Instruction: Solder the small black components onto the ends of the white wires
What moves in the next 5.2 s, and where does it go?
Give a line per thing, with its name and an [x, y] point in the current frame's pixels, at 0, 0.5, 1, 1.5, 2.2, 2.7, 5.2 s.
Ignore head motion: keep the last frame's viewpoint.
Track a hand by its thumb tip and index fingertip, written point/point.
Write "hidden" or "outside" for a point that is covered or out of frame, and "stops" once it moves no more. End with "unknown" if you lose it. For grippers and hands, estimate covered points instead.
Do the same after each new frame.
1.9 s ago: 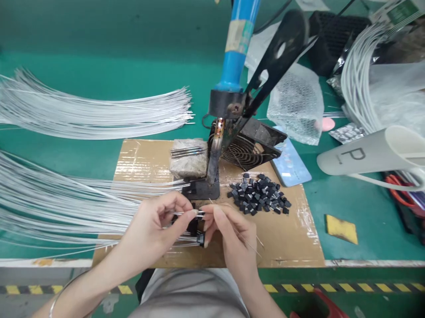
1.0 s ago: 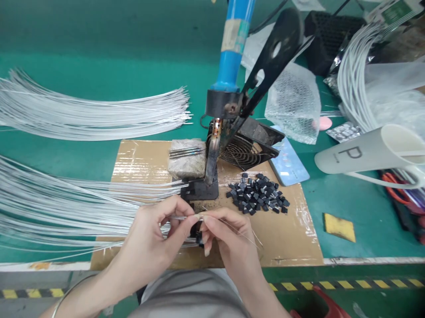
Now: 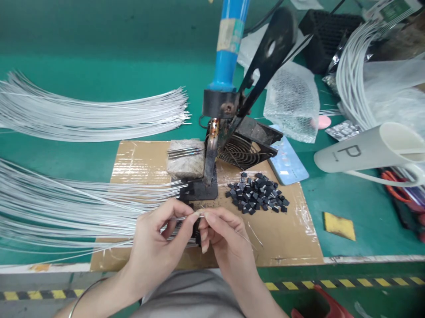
pair of white wires: [110, 203] [110, 203] [111, 204] [110, 204] [110, 205] [112, 204] [123, 199]
left hand: [191, 216]/[193, 227] [194, 215]/[195, 225] [191, 216]/[192, 226] [192, 214]/[193, 224] [191, 215]/[193, 227] [191, 215]/[193, 223] [188, 209]/[178, 211]
right hand: [206, 213]/[200, 219] [212, 212]/[200, 215] [203, 217]/[200, 218] [206, 217]/[202, 219] [208, 217]/[203, 220] [205, 217]/[197, 220] [300, 176]/[289, 173]

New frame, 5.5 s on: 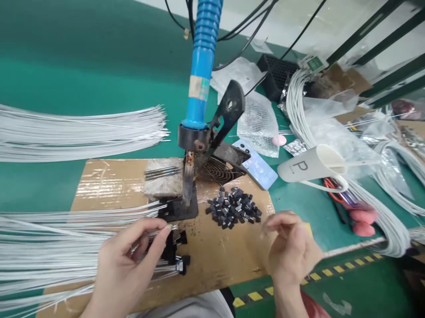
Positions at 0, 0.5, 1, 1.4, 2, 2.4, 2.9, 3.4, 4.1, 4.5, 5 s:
pair of white wires: [80, 231] [83, 228] [74, 237] [81, 234] [88, 233] [88, 233] [86, 235] [87, 230] [92, 224] [90, 222] [88, 221]
thin silver solder wire: hidden [240, 246] [231, 252] [236, 246] [221, 245] [220, 245] [228, 261] [227, 259] [220, 252] [218, 251] [217, 249]
small black component: hidden hidden [209, 207] [208, 222] [186, 235] [186, 236] [185, 231] [185, 222] [187, 215] [187, 213] [187, 210]
left hand: [164, 231]/[163, 236] [167, 228]/[165, 235] [168, 231]/[171, 238] [170, 229]/[173, 237] [181, 239]/[180, 247] [181, 242]/[181, 250] [179, 234]/[179, 242] [181, 227]/[177, 236] [181, 223]/[178, 229] [182, 218]/[183, 224] [182, 215]/[182, 220]
right hand: [300, 232]/[268, 233] [226, 219]/[214, 215] [212, 212]/[207, 212] [207, 223]/[205, 225] [189, 228]/[187, 233] [189, 227]/[185, 236] [215, 228]/[203, 209] [209, 236]/[207, 245] [201, 231]/[205, 244] [195, 229]/[200, 240] [194, 227]/[201, 237]

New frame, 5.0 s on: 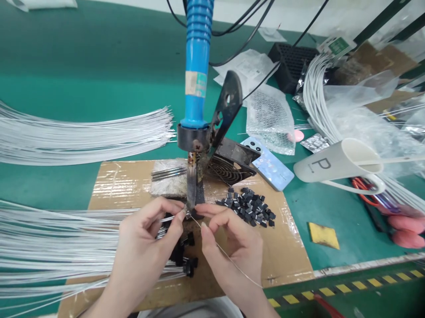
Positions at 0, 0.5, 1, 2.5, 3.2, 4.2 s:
pair of white wires: [96, 222] [97, 220] [96, 219] [88, 222] stops
thin silver solder wire: [224, 254] [225, 252] [225, 253] [225, 256] [223, 261] [222, 263]

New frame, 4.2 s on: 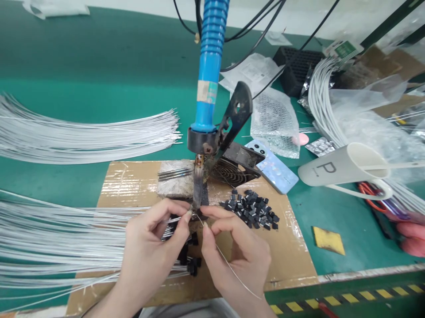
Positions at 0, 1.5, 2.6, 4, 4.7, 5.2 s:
pair of white wires: [100, 220] [98, 222] [98, 222] [97, 224] [96, 224] [84, 227]
thin silver solder wire: [226, 262] [226, 262] [223, 264] [221, 260] [221, 260] [265, 232]
left hand: [188, 217]/[192, 223] [187, 219]/[192, 227] [187, 218]/[193, 226] [188, 219]/[194, 227] [186, 220]/[192, 228] [175, 222]/[179, 231]
right hand: [206, 232]/[206, 243] [205, 231]/[204, 240] [207, 230]/[202, 239] [205, 227]/[202, 238] [204, 229]/[200, 239] [275, 222]/[248, 216]

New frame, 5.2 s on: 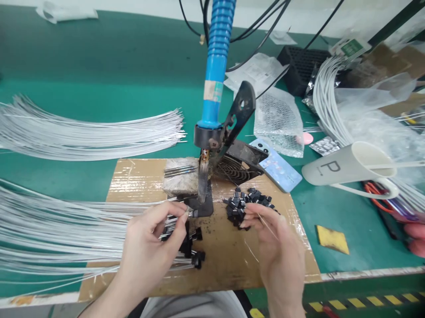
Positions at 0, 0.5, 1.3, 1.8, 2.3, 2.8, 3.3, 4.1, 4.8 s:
pair of white wires: [98, 216] [66, 217] hidden hidden hidden hidden hidden hidden hidden
thin silver solder wire: [268, 227] [285, 260] [256, 268] [234, 273] [223, 270] [214, 293] [220, 267] [226, 250] [221, 249]
small black component: [195, 213] [185, 205] hidden hidden hidden hidden hidden hidden hidden
pair of white wires: hidden hidden [93, 136] [72, 222] [69, 226] [83, 224] [82, 221] [99, 222] [106, 218]
left hand: [180, 216]/[185, 224] [144, 203]/[149, 204] [127, 131]/[128, 136] [127, 234]/[122, 251] [141, 237]/[143, 252] [152, 246]/[141, 262] [158, 242]/[155, 261] [188, 234]/[184, 250] [188, 232]/[187, 243]
right hand: [278, 217]/[251, 212] [282, 230]/[245, 221] [266, 220]/[242, 220] [198, 257]/[195, 247] [190, 249]/[191, 266] [190, 264]/[180, 274] [190, 244]/[192, 263] [208, 227]/[201, 247] [196, 234]/[190, 233]

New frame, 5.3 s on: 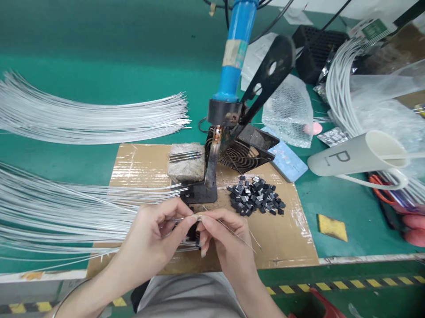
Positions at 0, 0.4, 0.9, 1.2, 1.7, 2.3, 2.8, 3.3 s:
left hand: [197, 220]/[194, 233] [199, 219]/[197, 231] [193, 213]/[194, 226] [192, 216]/[194, 229] [195, 216]/[197, 228] [192, 213]/[195, 225] [193, 215]/[200, 227] [192, 217]/[197, 228]
right hand: [203, 218]/[198, 223] [205, 218]/[198, 220] [205, 213]/[197, 219] [207, 213]/[199, 222] [207, 213]/[199, 219] [204, 213]/[200, 214] [204, 215]/[202, 215] [208, 215]/[204, 220]

